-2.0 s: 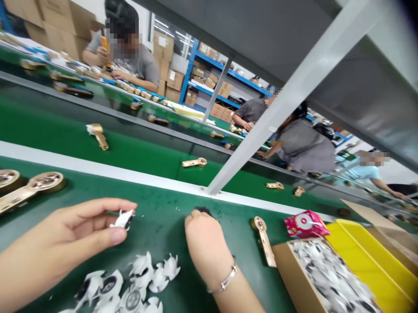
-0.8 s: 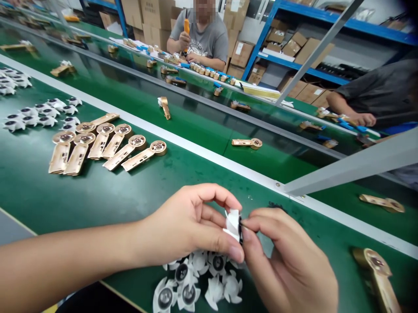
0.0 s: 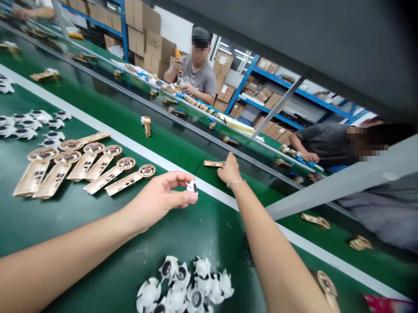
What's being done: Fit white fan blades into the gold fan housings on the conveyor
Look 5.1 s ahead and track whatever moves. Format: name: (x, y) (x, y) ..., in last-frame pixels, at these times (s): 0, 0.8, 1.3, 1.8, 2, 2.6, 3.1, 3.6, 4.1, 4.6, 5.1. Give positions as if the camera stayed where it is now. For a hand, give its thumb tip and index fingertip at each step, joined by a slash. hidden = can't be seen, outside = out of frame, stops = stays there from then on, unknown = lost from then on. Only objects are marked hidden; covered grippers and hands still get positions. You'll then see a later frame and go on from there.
white fan blade: (192, 187) (187, 203) (193, 213) (197, 220) (194, 211) (190, 211) (191, 212) (186, 197) (180, 194) (179, 190) (182, 196)
gold fan housing: (216, 163) (215, 217) (210, 226) (216, 232) (216, 229) (219, 231) (215, 229) (211, 212) (210, 209) (207, 210) (209, 206)
left hand: (200, 194)/(195, 182) (202, 223)/(201, 197) (202, 234)/(206, 206) (205, 244)/(210, 233) (202, 228)/(212, 210) (200, 242)/(202, 204) (197, 236)/(204, 202) (199, 211)/(208, 194) (198, 208)/(204, 190) (195, 207)/(204, 185) (196, 218)/(206, 189)
right hand: (216, 161)/(221, 155) (192, 225)/(203, 202) (187, 237)/(192, 200) (195, 235)/(201, 195) (197, 228)/(202, 195) (204, 230)/(205, 195) (204, 228)/(206, 195) (196, 216)/(208, 198) (199, 220)/(206, 191) (208, 216)/(214, 184) (204, 222)/(211, 187)

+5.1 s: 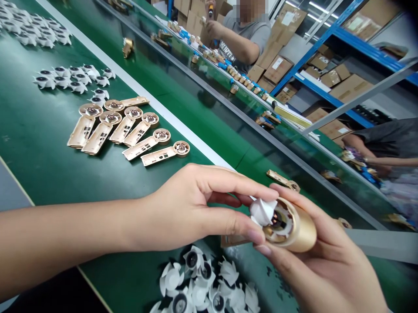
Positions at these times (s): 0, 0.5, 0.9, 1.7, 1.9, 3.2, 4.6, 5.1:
white fan blade: (263, 211) (258, 221) (291, 185) (300, 193) stops
gold fan housing: (284, 228) (276, 233) (278, 199) (217, 140) stops
white fan blade: hidden hidden hidden (221, 200) (226, 205) (240, 208) (236, 196) (231, 198)
gold fan housing: hidden hidden outside outside outside outside (265, 221) (259, 222)
left hand: (256, 235)/(286, 202) (254, 243)/(283, 210) (241, 270)/(249, 213) (234, 216)/(225, 206) (236, 220)/(237, 200) (255, 227)/(250, 204) (248, 227)/(247, 195) (240, 221)/(233, 195)
right hand: (257, 237)/(275, 192) (259, 239)/(263, 194) (273, 181)/(273, 180) (282, 291)/(274, 284) (280, 280)/(270, 280) (259, 255)/(243, 230) (259, 227)/(266, 185) (252, 228)/(256, 190)

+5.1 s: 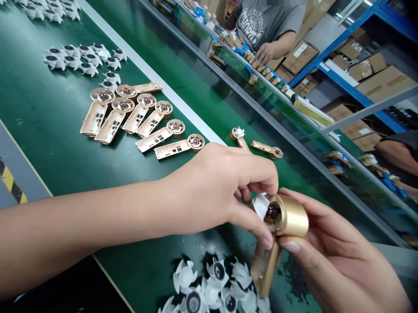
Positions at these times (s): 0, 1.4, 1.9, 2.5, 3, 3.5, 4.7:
white fan blade: (261, 206) (291, 185) hidden hidden hidden hidden hidden
gold fan housing: (280, 228) (299, 198) (267, 164) stops
white fan blade: hidden (225, 274) (212, 233) (280, 235) (281, 240) (276, 195) (288, 218)
left hand: (273, 233)/(265, 202) outside/(205, 286) (216, 247)/(217, 234) (291, 241)/(283, 224) (293, 263)/(292, 230) (296, 197)/(277, 183) (291, 244)/(309, 208)
right hand: (281, 239)/(288, 197) (300, 189)/(311, 183) (292, 288)/(287, 280) (313, 265)/(305, 263) (288, 237)/(280, 238) (271, 139)/(266, 137) (287, 245)/(313, 200)

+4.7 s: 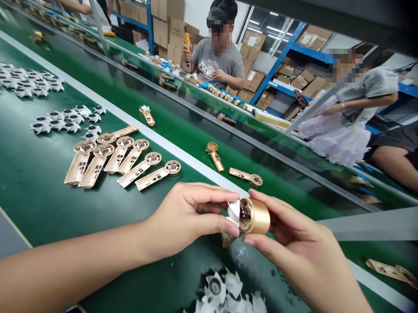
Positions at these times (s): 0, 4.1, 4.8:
white fan blade: (234, 213) (193, 127) (193, 127)
gold fan housing: (250, 219) (180, 128) (180, 128)
left hand: (239, 233)/(244, 201) outside/(276, 295) (241, 233)/(234, 219)
right hand: (245, 237)/(252, 195) outside/(297, 283) (268, 306)/(278, 262)

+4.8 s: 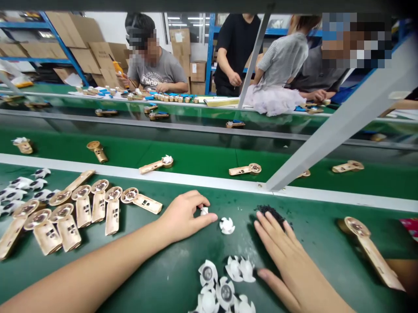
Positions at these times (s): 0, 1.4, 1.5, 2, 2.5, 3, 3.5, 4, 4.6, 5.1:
white fan blade: (204, 210) (186, 199) (184, 201) (179, 204) (166, 184) (170, 195) (171, 202) (187, 155) hidden hidden
gold fan housing: (245, 170) (245, 170) (245, 170) (245, 170) (197, 165) (189, 195) (170, 203) (197, 164) (157, 163) (157, 163)
white fan blade: (227, 226) (227, 226) (227, 226) (227, 226) (227, 226) (227, 226) (227, 226) (227, 226) (222, 234) (198, 208)
left hand: (215, 219)/(210, 209) (186, 201)/(191, 196) (182, 203)/(186, 195) (183, 219)/(181, 197) (170, 191)/(169, 181) (172, 206)/(175, 183) (175, 214)/(177, 191) (220, 236)/(230, 221) (225, 244)/(220, 231) (205, 219)/(204, 203)
right hand: (260, 262)/(253, 224) (211, 201)/(213, 212) (196, 196)/(196, 207) (191, 201)/(191, 209) (202, 166)/(200, 154) (186, 208)/(190, 176) (186, 211)/(181, 195) (183, 153)/(187, 152) (253, 212)/(252, 213) (245, 217)/(252, 225)

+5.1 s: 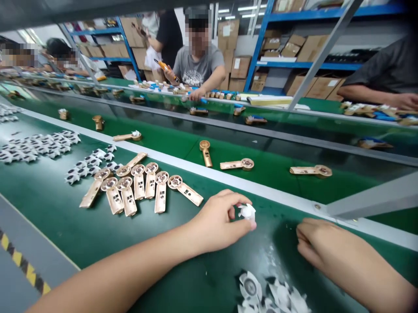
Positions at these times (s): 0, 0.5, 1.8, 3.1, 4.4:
white fan blade: (248, 213) (255, 215) (225, 175) (231, 196) (233, 199)
gold fan housing: (237, 164) (237, 164) (248, 186) hidden hidden
left hand: (259, 227)/(255, 209) (269, 242)/(255, 207) (229, 189)/(226, 169) (236, 216)/(239, 196) (238, 216)/(239, 197)
right hand: (299, 239)/(310, 251) (268, 217)/(268, 222) (249, 192)/(252, 163) unknown

